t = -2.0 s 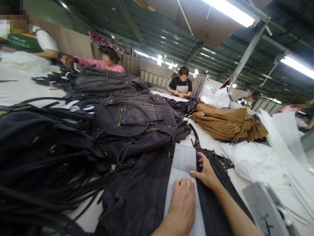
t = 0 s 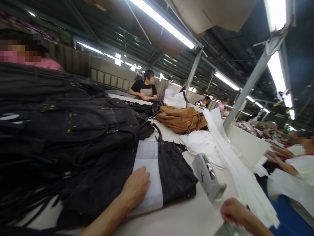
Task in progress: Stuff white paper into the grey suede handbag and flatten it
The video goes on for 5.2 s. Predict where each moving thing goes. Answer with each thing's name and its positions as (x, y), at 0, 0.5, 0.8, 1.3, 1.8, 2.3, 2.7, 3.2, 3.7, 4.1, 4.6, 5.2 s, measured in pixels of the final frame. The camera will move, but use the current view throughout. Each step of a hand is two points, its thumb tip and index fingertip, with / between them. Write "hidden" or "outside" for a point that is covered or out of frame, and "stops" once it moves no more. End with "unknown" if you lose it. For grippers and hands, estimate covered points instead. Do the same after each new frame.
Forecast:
dark grey suede handbag: (132, 180) (132, 180) (132, 180) (132, 180) (132, 180) (132, 180) (132, 180) (132, 180) (132, 180) (139, 183) (145, 175) (144, 170)
piece of clear tape: (219, 203) (138, 168) (136, 167) (136, 169) (137, 171) (138, 168) (138, 167) (135, 167) hidden hidden hidden hidden
left hand: (148, 181)/(148, 182) (148, 197)/(148, 191) (146, 191)/(147, 188) (148, 194)/(147, 185) (150, 195)/(146, 190) (149, 196)/(148, 187) (149, 195)/(147, 188) (148, 197)/(145, 189) (145, 191)/(145, 185) (173, 182)/(184, 176) (179, 177)/(183, 176) (178, 172)/(186, 171)
right hand: (220, 213)/(227, 222) (137, 164)/(138, 165) (135, 165)/(136, 169) (134, 167)/(134, 171) (137, 162)/(142, 158) (138, 171)/(140, 154) (137, 170)/(138, 155) (143, 159)/(141, 156) (189, 189)/(193, 174) (194, 199)/(190, 183) (190, 168)/(187, 170) (172, 157)/(169, 154)

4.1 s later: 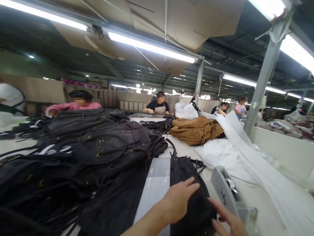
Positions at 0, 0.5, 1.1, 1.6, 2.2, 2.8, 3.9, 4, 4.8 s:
dark grey suede handbag: (152, 200) (156, 193) (156, 189) (157, 191) (154, 194) (155, 194) (155, 191) (154, 191) (155, 203)
left hand: (184, 199)/(196, 192) (193, 193)/(198, 192) (190, 187)/(198, 187) (184, 184)/(190, 183) (184, 174)/(188, 175) (192, 187)/(203, 184) (186, 168)/(191, 166) (186, 168)/(191, 166) (200, 184)/(198, 176)
right hand: (213, 223)/(207, 202) (206, 183)/(203, 185) (186, 170)/(183, 167) (192, 180)/(191, 181) (195, 193)/(191, 202) (208, 202)/(204, 199) unknown

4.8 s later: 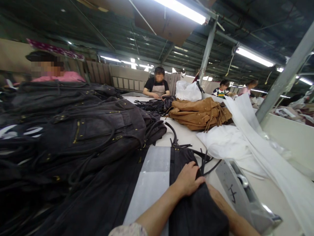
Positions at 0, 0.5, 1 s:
dark grey suede handbag: (150, 193) (146, 196) (145, 199)
left hand: (204, 179)/(200, 168) (207, 182)/(202, 170) (214, 192)/(209, 181)

